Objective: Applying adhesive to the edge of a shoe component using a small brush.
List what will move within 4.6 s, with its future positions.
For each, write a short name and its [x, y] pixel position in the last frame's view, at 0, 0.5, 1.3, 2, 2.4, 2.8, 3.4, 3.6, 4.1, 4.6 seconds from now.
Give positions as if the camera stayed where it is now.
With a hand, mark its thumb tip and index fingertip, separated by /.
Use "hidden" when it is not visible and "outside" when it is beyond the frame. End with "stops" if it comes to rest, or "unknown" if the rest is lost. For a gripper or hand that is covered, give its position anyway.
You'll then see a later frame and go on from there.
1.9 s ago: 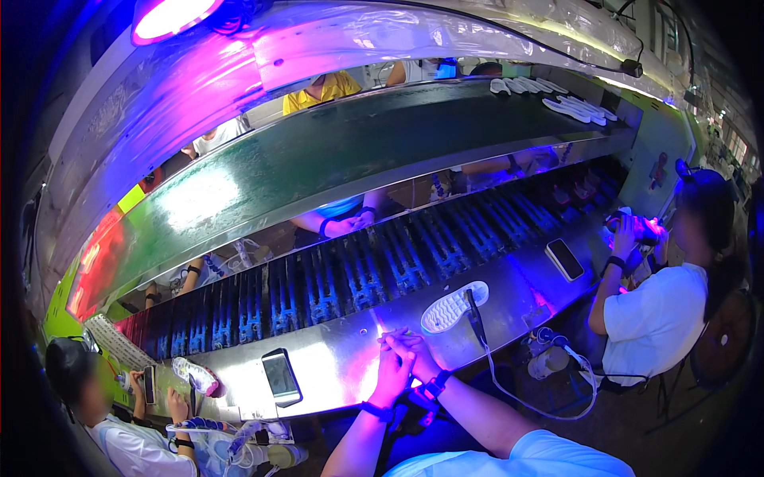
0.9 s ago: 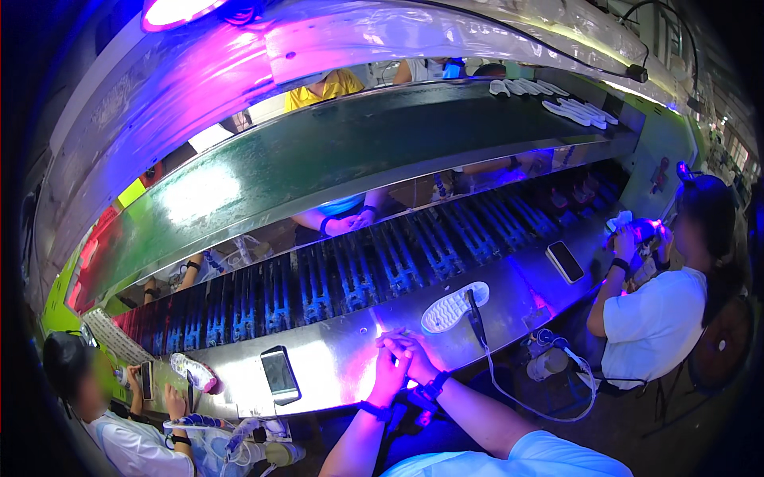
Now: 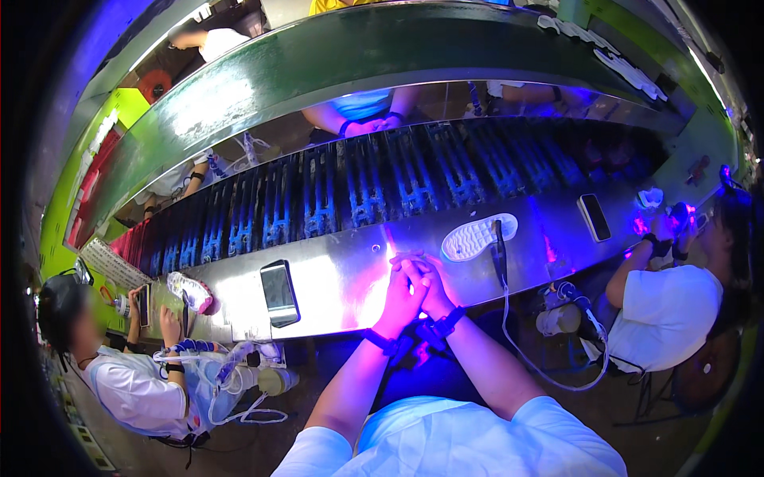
left hand: [429, 279]/[423, 271] [431, 279]/[424, 260] [431, 280]/[413, 251] [430, 281]/[410, 249] [426, 280]/[406, 248] [426, 282]/[406, 250] [425, 280]/[397, 248] [424, 280]/[394, 248] [426, 279]/[401, 251] [425, 281]/[399, 253]
right hand: [404, 262]/[395, 267] [405, 260]/[395, 264] [395, 270]/[393, 255] [398, 268]/[394, 254] [395, 270]/[395, 253] [396, 270]/[394, 255] [398, 267]/[398, 248] stops

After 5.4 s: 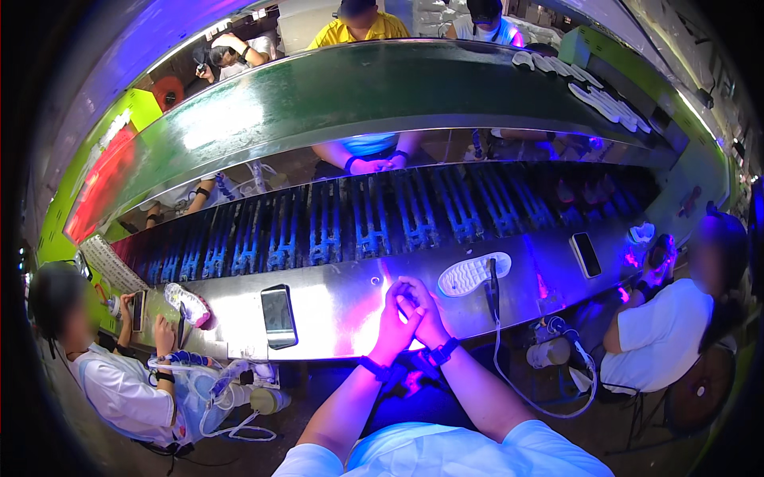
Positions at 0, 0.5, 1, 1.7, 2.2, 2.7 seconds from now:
left hand: [423, 310]/[399, 281] [423, 311]/[399, 282] [424, 310]/[398, 281] [422, 307]/[399, 278] [423, 302]/[401, 277] [441, 290]/[420, 264]
right hand: [398, 299]/[401, 279] [398, 300]/[400, 279] [399, 298]/[401, 279] [400, 297]/[403, 277] [401, 292]/[404, 271] [420, 283]/[421, 264]

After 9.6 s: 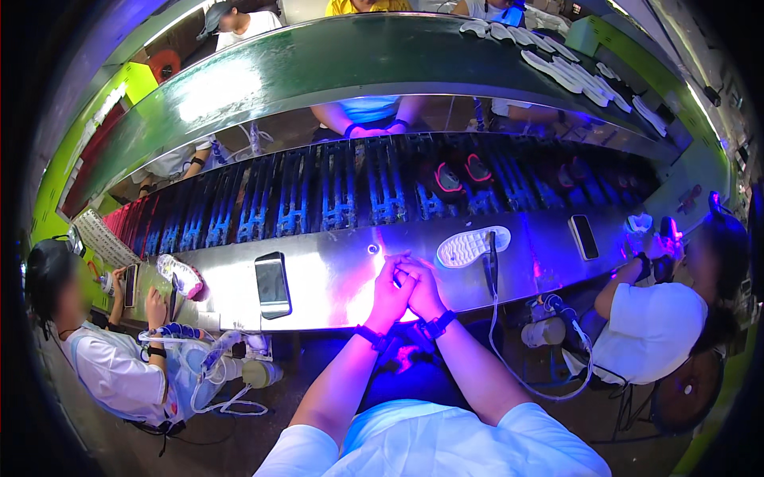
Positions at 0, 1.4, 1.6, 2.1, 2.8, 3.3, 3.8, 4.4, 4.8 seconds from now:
left hand: [416, 277]/[408, 257] [430, 268]/[431, 253] [434, 266]/[437, 252] [431, 265]/[437, 251] [423, 268]/[430, 254] stops
right hand: [394, 273]/[391, 266] [420, 253]/[413, 250] [421, 248]/[415, 246] [424, 246]/[414, 244] [417, 250]/[409, 246] stops

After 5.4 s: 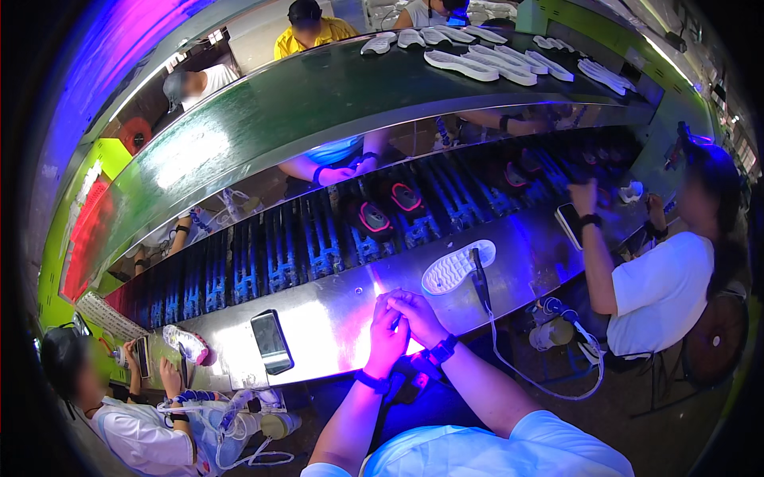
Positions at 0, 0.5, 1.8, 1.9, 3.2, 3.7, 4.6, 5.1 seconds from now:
adhesive brush with black handle and hose: [480, 280] [480, 280] [480, 280] [480, 280] [482, 273] [493, 271] [493, 274] [454, 326]
black shoe upper with pink collar: [403, 196] [403, 196] [403, 196] [403, 196] [403, 196] [403, 196] [396, 210] [353, 342]
left hand: [402, 316]/[404, 306] [403, 316]/[406, 301] [401, 318]/[406, 304] [401, 318]/[406, 303] [404, 313]/[402, 302] [429, 280]/[428, 269] [377, 204]/[383, 210] [385, 357]/[358, 325]
right hand: [392, 301]/[384, 298] [392, 301]/[384, 299] [390, 302]/[382, 300] [391, 302]/[383, 300] [481, 290]/[478, 282] [502, 284]/[501, 271] [498, 284]/[499, 270] [451, 339]/[449, 324]

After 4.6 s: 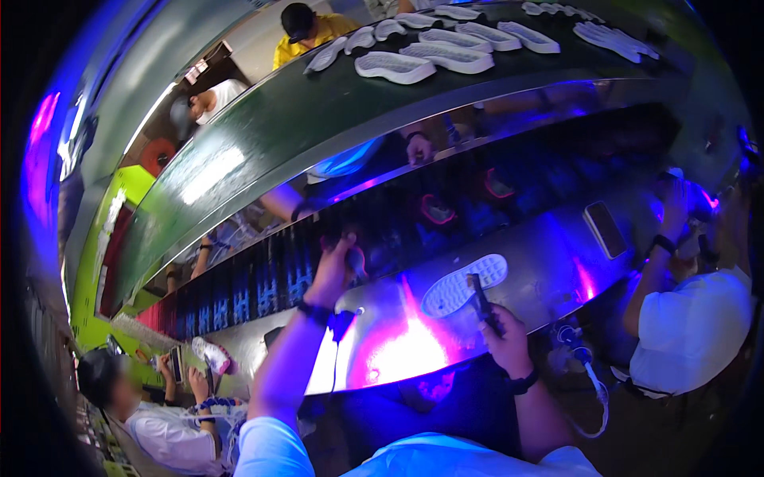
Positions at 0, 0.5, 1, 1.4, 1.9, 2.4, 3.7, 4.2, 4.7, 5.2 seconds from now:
adhesive brush with black handle and hose: [485, 308] [409, 375] [369, 395] [366, 382] [371, 397] [385, 415] [413, 416] [386, 380] [370, 376] [350, 401]
black shoe upper with pink collar: [352, 256] [339, 380] [345, 405] [350, 404] [351, 406] [353, 402] [370, 386] [360, 364] [346, 366] [344, 411]
left hand: [347, 241]/[356, 245] [348, 397]/[320, 368] [352, 430]/[333, 407] [351, 430]/[339, 409] [351, 431]/[341, 410] [353, 428]/[347, 406] [383, 395]/[358, 370] [369, 380]/[346, 344] [339, 391]/[320, 351] [338, 445]/[332, 401]
right hand: [479, 327]/[482, 310] [416, 386]/[417, 369] [382, 402]/[380, 388] [377, 390]/[379, 378] [381, 403]/[383, 391] [396, 423]/[395, 409] [418, 426]/[422, 409] [402, 391]/[398, 373] [380, 385]/[382, 369] [363, 413]/[363, 391]

